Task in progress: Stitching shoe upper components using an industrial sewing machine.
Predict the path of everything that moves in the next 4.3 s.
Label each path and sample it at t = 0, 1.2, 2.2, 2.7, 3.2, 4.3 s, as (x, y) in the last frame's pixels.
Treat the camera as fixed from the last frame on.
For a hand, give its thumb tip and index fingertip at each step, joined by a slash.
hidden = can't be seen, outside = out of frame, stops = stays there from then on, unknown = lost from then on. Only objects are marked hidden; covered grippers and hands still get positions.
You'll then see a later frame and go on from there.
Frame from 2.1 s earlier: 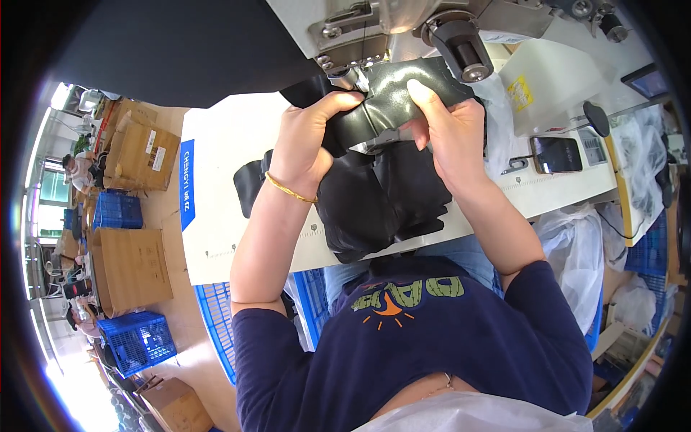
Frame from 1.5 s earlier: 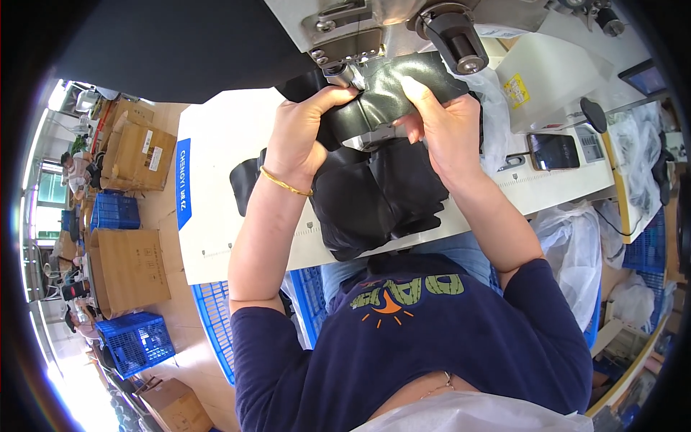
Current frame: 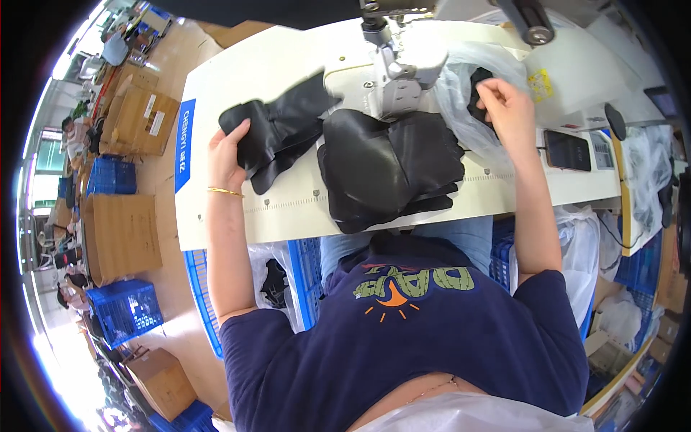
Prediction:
black leather shoe upper: (389, 160) (388, 162) (385, 152) (383, 156) (415, 152) (415, 151)
small black tab: hidden (400, 154) (401, 157) (384, 155) hidden (411, 161)
left hand: (251, 119)/(250, 112) (372, 166)/(343, 148) (359, 147)/(360, 146) (375, 154)/(373, 146) (392, 167)/(388, 147) (390, 157)/(391, 140)
right hand: (480, 86)/(479, 84) (412, 149)/(405, 148) (411, 154)/(404, 152) (392, 155)/(389, 152) (428, 184)/(424, 173) (421, 164)/(422, 152)

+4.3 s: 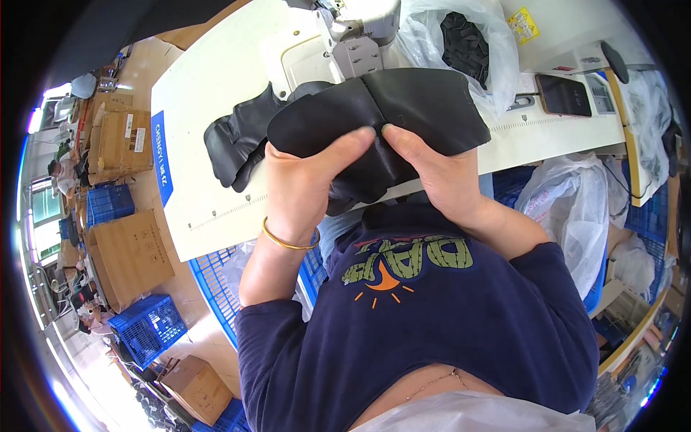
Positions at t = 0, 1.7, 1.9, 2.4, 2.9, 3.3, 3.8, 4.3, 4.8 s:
black leather shoe upper: (378, 119) (344, 12) (346, 12) (346, 11) (347, 12) (356, 54) (353, 90) (347, 92) (345, 92)
small black tab: (379, 130) hidden hidden hidden hidden hidden (365, 96) stops
left hand: (353, 130)/(352, 110) (316, 20)/(317, 12) (317, 17)/(320, 9) (309, 16)/(314, 10) (291, 18)/(305, 13) (319, 76)/(323, 57) (348, 105)/(340, 79) (354, 107)/(337, 82) (348, 106)/(335, 85)
right hand: (392, 132)/(391, 117) outside/(394, 19) outside/(392, 15) outside/(391, 17) outside/(394, 22) (416, 39)/(406, 48) (383, 93)/(382, 73) (389, 92)/(385, 71) (378, 99)/(380, 73)

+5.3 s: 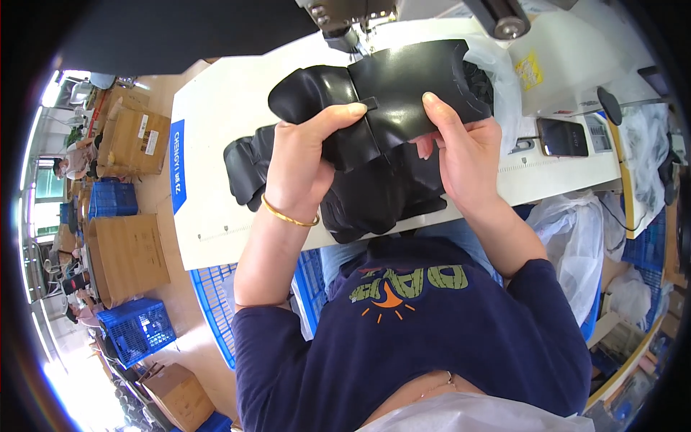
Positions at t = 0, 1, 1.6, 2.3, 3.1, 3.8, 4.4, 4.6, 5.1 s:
black leather shoe upper: (367, 106) (378, 69) (372, 64) (266, 121) (262, 156) stops
black leather shoe upper: (380, 192) (380, 192) (380, 192) (380, 192) (373, 172) (397, 166) (383, 164) (376, 166) (381, 161)
small black tab: hidden hidden hidden hidden (449, 91) (389, 164) (391, 157) (386, 157) (380, 153)
left hand: (354, 105)/(352, 90) (353, 61)/(348, 50) (342, 57)/(344, 52) (235, 128)/(237, 119) (361, 165)/(324, 151) (365, 174)/(349, 159) (360, 166)/(361, 162) (354, 163)/(362, 155) (376, 161)/(370, 153)
right hand: (430, 96)/(417, 107) (426, 58)/(411, 65) (424, 56)/(409, 68) (459, 66)/(446, 56) (456, 88)/(452, 90) (402, 156)/(388, 152) (402, 153)/(392, 150) (395, 155)/(388, 151) (394, 157)/(390, 156)

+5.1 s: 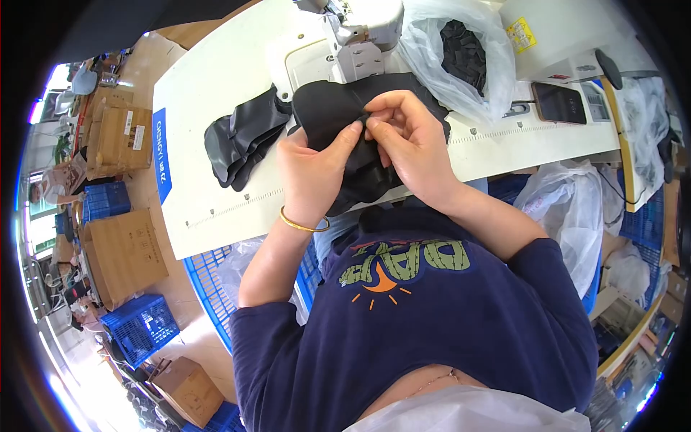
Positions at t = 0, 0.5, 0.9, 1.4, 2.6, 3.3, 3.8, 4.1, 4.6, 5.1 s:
black leather shoe upper: (361, 121) (378, 125) (383, 123) (382, 122) (355, 52) (356, 30) (355, 26) (354, 20) (356, 31) (360, 96)
small black tab: (364, 119) (381, 143) (383, 133) (383, 129) (347, 52) hidden hidden hidden hidden (372, 105)
left hand: (359, 126)/(353, 119) (368, 147)/(357, 117) (367, 138)/(359, 118) (370, 135)/(359, 113) (330, 55)/(327, 43) (326, 21)/(326, 15) (321, 20)/(324, 15) (318, 18)/(323, 13) (306, 49)/(315, 42) (353, 113)/(347, 82)
right hand: (378, 122)/(374, 121) (394, 142)/(392, 123) (395, 141)/(393, 116) (397, 137)/(393, 109) (414, 38)/(400, 63) (408, 12)/(396, 28) (406, 8)/(393, 23) (402, 7)/(389, 32) (406, 19)/(395, 33) (393, 100)/(394, 78)

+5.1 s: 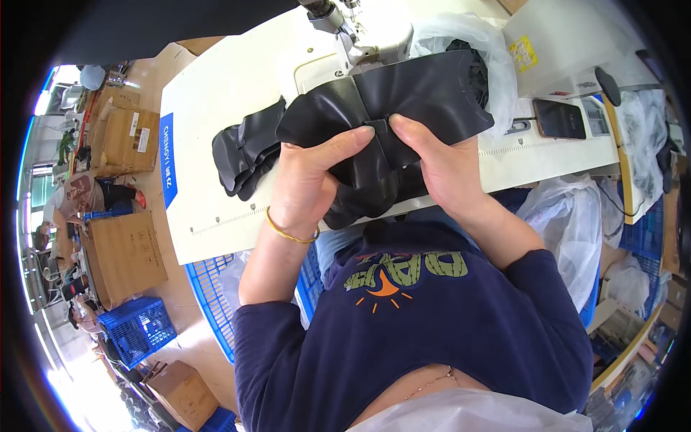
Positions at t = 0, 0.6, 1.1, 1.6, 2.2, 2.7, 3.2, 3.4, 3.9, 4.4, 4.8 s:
black leather shoe upper: (369, 117) (368, 125) (370, 126) (354, 94) (354, 48) (353, 44) (355, 45) (354, 48) (354, 50) (246, 143) (246, 143)
black leather shoe upper: (371, 199) (371, 199) (371, 199) (371, 199) (371, 199) (371, 199) (371, 199) (371, 199) (371, 199) (371, 199) (357, 160)
small black tab: (380, 125) (380, 128) (380, 129) (358, 93) hidden hidden hidden hidden hidden hidden hidden
left hand: (362, 133)/(357, 101) (370, 138)/(357, 109) (366, 139)/(355, 109) (343, 99)/(339, 78) (338, 41)/(337, 34) (337, 37)/(336, 31) (336, 38)/(335, 29) (330, 40)/(334, 32) (288, 49)/(300, 41) (227, 148)/(200, 144) (304, 158)/(310, 142)
right hand: (401, 121)/(402, 99) (399, 132)/(398, 111) (394, 136)/(396, 112) (429, 86)/(409, 87) (421, 37)/(403, 40) (420, 36)/(401, 40) (420, 37)/(399, 38) (416, 38)/(395, 51) (435, 38)/(419, 27) (465, 80)/(470, 84) (425, 138)/(437, 112)

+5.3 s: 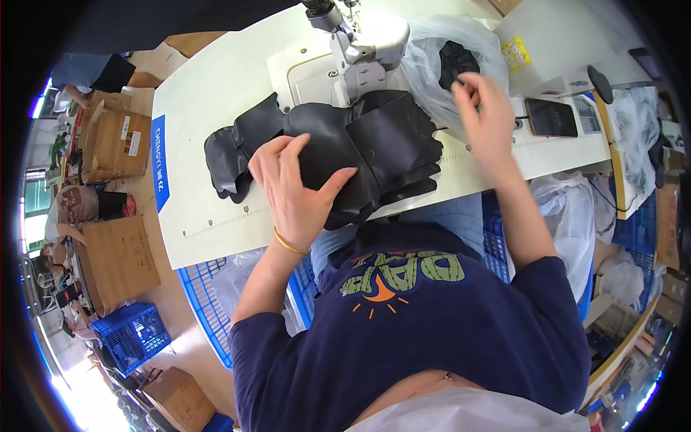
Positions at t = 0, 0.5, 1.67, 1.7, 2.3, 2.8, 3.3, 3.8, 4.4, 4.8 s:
black leather shoe upper: (356, 149) (344, 159) (365, 135) (363, 134) (384, 139) (384, 136) (386, 136) (366, 84) (368, 37) (368, 39)
small black tab: hidden hidden (364, 133) (362, 132) (381, 147) (381, 146) (382, 145) (364, 91) hidden hidden
left hand: (337, 164)/(304, 142) (343, 129)/(324, 124) (354, 137)/(352, 132) (353, 136)/(351, 130) (369, 149)/(360, 131) (368, 150)/(362, 130) (370, 149)/(363, 131) (350, 91)/(344, 74) (340, 41)/(342, 36) (337, 39)/(338, 34)
right hand: (442, 99)/(457, 80) (466, 67)/(469, 68) (387, 120)/(394, 124) (394, 130)/(400, 140) (392, 157)/(392, 130) (394, 149)/(394, 130) (393, 151)/(394, 132) (422, 74)/(416, 76) (418, 24)/(405, 35) (416, 23)/(403, 39)

